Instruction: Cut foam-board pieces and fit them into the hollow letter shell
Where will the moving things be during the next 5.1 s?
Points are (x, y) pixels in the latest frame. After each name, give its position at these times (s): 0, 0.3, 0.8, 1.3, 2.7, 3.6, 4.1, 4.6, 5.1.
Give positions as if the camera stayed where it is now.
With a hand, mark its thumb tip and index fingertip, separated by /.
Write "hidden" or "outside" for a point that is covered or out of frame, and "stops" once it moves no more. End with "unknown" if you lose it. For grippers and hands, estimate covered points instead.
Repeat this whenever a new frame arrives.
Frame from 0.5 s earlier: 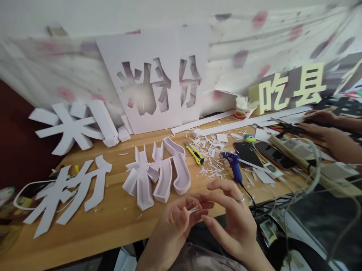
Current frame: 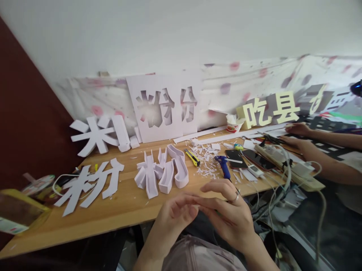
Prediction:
left hand: (200, 206)/(206, 202) (191, 201)/(190, 190) (190, 182)/(193, 176) unknown
right hand: (203, 200)/(195, 201) (223, 192)/(221, 193) (197, 172)/(196, 172) (189, 174)/(187, 172) (190, 173)/(195, 187) (189, 169)/(194, 183) (194, 171)/(193, 181) (210, 153)/(210, 164) unknown

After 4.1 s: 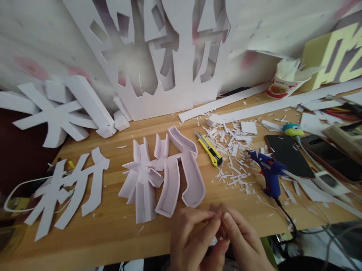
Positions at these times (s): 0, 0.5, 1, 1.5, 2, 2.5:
hollow white foam-board letter shell: (162, 173) (162, 173) (162, 173) (162, 173) (162, 175) (165, 182)
left hand: (221, 239)/(224, 221) (189, 236)/(200, 251) (226, 218)/(241, 205) (150, 214)/(150, 233) (146, 202)/(129, 199) (132, 199)/(120, 191)
right hand: (221, 215)/(217, 230) (274, 188)/(266, 211) unknown

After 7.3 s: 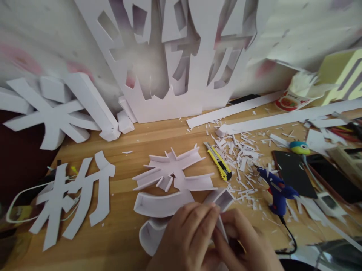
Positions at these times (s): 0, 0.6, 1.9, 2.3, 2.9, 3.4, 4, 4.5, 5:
small white foam-board piece: (221, 227) (171, 188) (174, 182) (174, 179) (182, 180) (182, 183) (185, 185) (186, 189) (187, 191)
left hand: (219, 242)/(220, 209) (171, 195)/(168, 175) (177, 188)/(172, 170) (176, 187)/(174, 169) (180, 189)/(176, 176) (187, 184)/(183, 184) (181, 184)/(179, 183) (185, 189)/(185, 189) (184, 192)/(186, 191)

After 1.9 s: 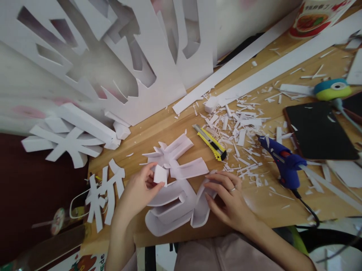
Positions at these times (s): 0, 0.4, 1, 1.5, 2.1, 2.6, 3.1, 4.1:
small white foam-board piece: (161, 175) (161, 173) (169, 172) (169, 174) (165, 178) (171, 180) (173, 181) (152, 214)
left hand: (162, 181)/(158, 165) (163, 180)/(161, 163) (166, 181)/(163, 169) (173, 175)/(172, 175) (159, 178)/(161, 177) (168, 181)/(172, 180) (169, 183)/(173, 182) (139, 224)/(144, 217)

